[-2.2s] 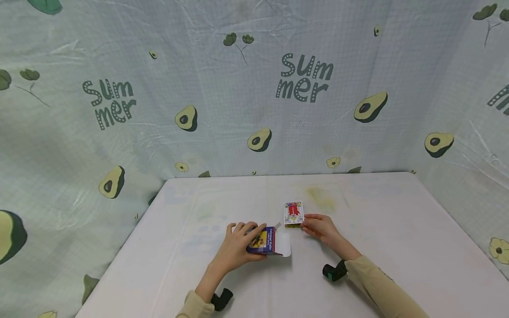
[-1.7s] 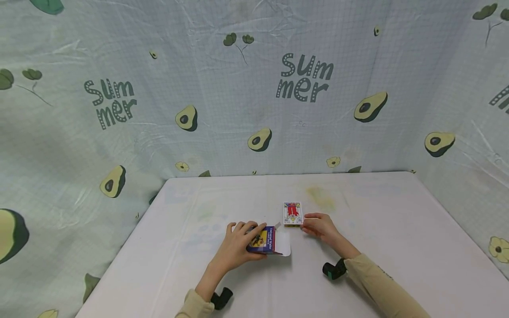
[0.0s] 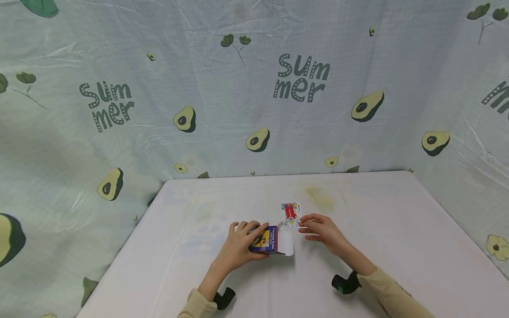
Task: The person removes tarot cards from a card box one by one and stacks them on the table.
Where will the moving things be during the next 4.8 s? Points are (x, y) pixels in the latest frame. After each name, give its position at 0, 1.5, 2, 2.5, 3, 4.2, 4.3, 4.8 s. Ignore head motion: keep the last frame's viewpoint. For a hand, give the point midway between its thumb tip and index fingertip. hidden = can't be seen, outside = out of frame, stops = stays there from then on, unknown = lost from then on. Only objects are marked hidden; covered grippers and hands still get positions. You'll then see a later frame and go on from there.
right hand: (298, 220) (285, 233) (280, 235) (281, 235) (281, 235) (285, 232) (286, 232) (290, 231)

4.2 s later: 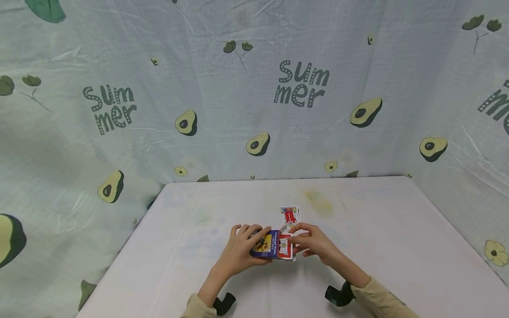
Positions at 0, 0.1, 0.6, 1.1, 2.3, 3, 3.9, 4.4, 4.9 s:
tarot card with red enthroned figure: (285, 246) (286, 247) (288, 247) (291, 247) (299, 235) (303, 221) (311, 220) (307, 212) (303, 208)
right hand: (285, 235) (285, 235) (290, 235) (297, 235) (313, 227) (318, 221) (321, 228) (315, 222) (309, 221)

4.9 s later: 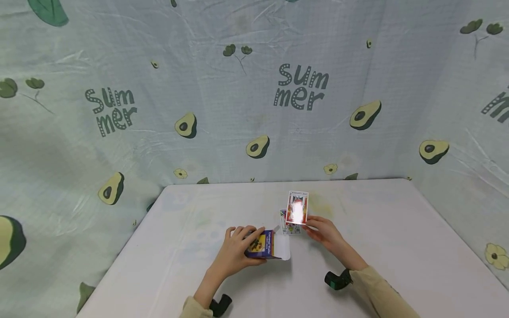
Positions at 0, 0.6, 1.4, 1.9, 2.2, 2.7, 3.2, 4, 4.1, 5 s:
tarot card with red enthroned figure: (297, 208) (295, 210) (291, 218) (291, 220) stops
right hand: (303, 220) (300, 219) (297, 225) (297, 225) (298, 227) (299, 227) (301, 225) (295, 229) (294, 231) (286, 250)

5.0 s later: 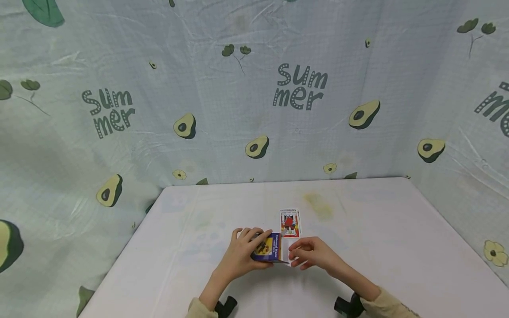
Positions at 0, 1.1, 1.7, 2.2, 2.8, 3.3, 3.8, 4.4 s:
yellow tarot card with white-robed figure: hidden hidden (286, 252) (286, 253) (286, 252) (288, 252) (288, 250) (292, 242)
right hand: (287, 251) (281, 248) (282, 251) (282, 251) (283, 249) (286, 248) (289, 246) (296, 232)

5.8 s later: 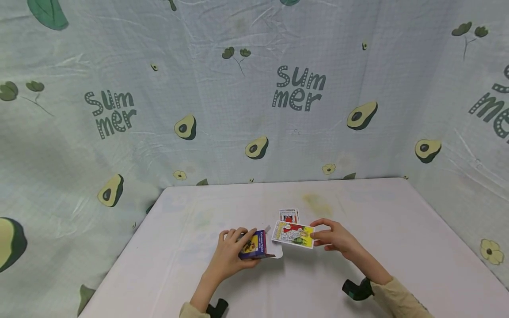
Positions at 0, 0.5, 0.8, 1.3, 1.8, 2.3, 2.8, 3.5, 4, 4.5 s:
yellow tarot card with white-robed figure: (293, 234) (296, 225) (296, 222) (296, 218) (294, 215) (291, 216) (290, 220) stops
right hand: (306, 229) (310, 223) (310, 220) (309, 217) (305, 219) (299, 222) (298, 225) stops

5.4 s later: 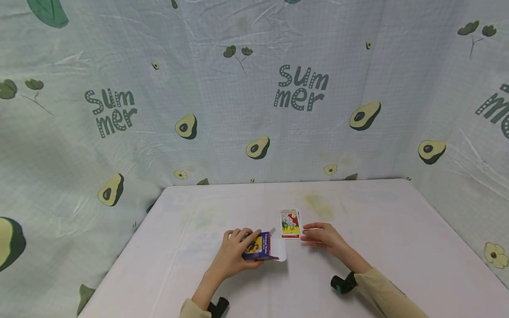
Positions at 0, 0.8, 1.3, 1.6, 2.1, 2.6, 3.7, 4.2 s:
purple tarot card box: (258, 246) (260, 244) (265, 242) (268, 243) (271, 244) (272, 246) (271, 248) (269, 249)
left hand: (259, 247) (261, 246) (267, 244) (270, 244) (272, 246) (273, 248) stops
right hand: (300, 229) (294, 235) (292, 232) (290, 234) (285, 238) (282, 240) stops

